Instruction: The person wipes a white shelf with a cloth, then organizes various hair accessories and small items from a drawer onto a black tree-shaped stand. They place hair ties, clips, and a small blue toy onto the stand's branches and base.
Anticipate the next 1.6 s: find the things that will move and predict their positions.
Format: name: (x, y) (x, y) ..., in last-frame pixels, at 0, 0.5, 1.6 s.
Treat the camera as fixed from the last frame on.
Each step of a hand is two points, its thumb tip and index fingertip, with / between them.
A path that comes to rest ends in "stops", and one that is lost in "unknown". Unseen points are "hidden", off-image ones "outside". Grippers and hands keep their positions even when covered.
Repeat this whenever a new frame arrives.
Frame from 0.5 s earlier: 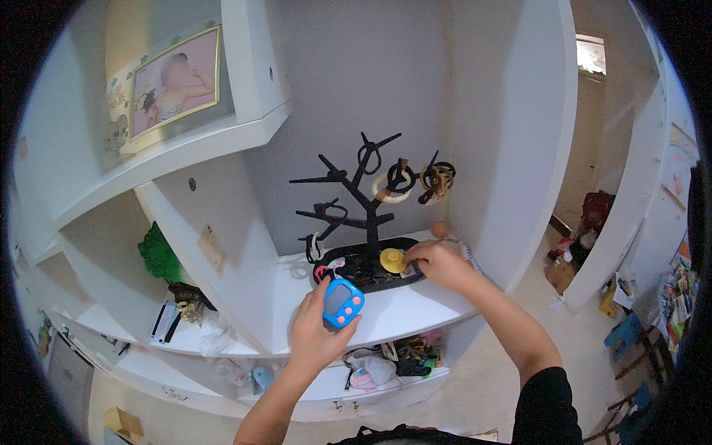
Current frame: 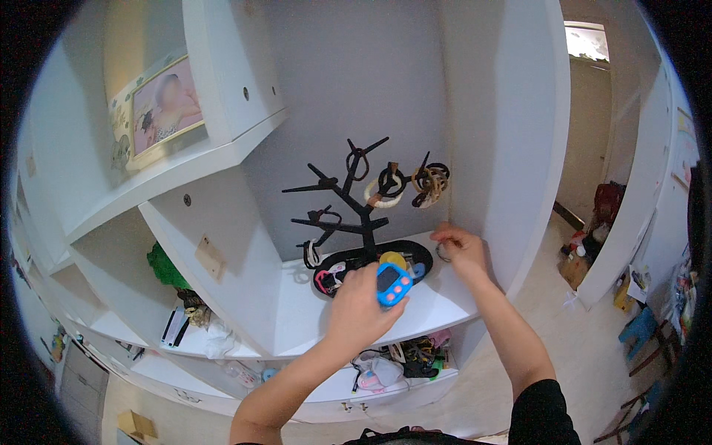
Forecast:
blue toy with pink buttons: (392, 285) (415, 262) (404, 250)
thin dark hair tie ring: (445, 251) (444, 251) (427, 260)
left hand: (401, 300)/(381, 266) (426, 281)/(402, 252) (352, 291)/(343, 285)
right hand: (444, 244)/(433, 238) (451, 239)/(440, 232) (417, 269)/(420, 258)

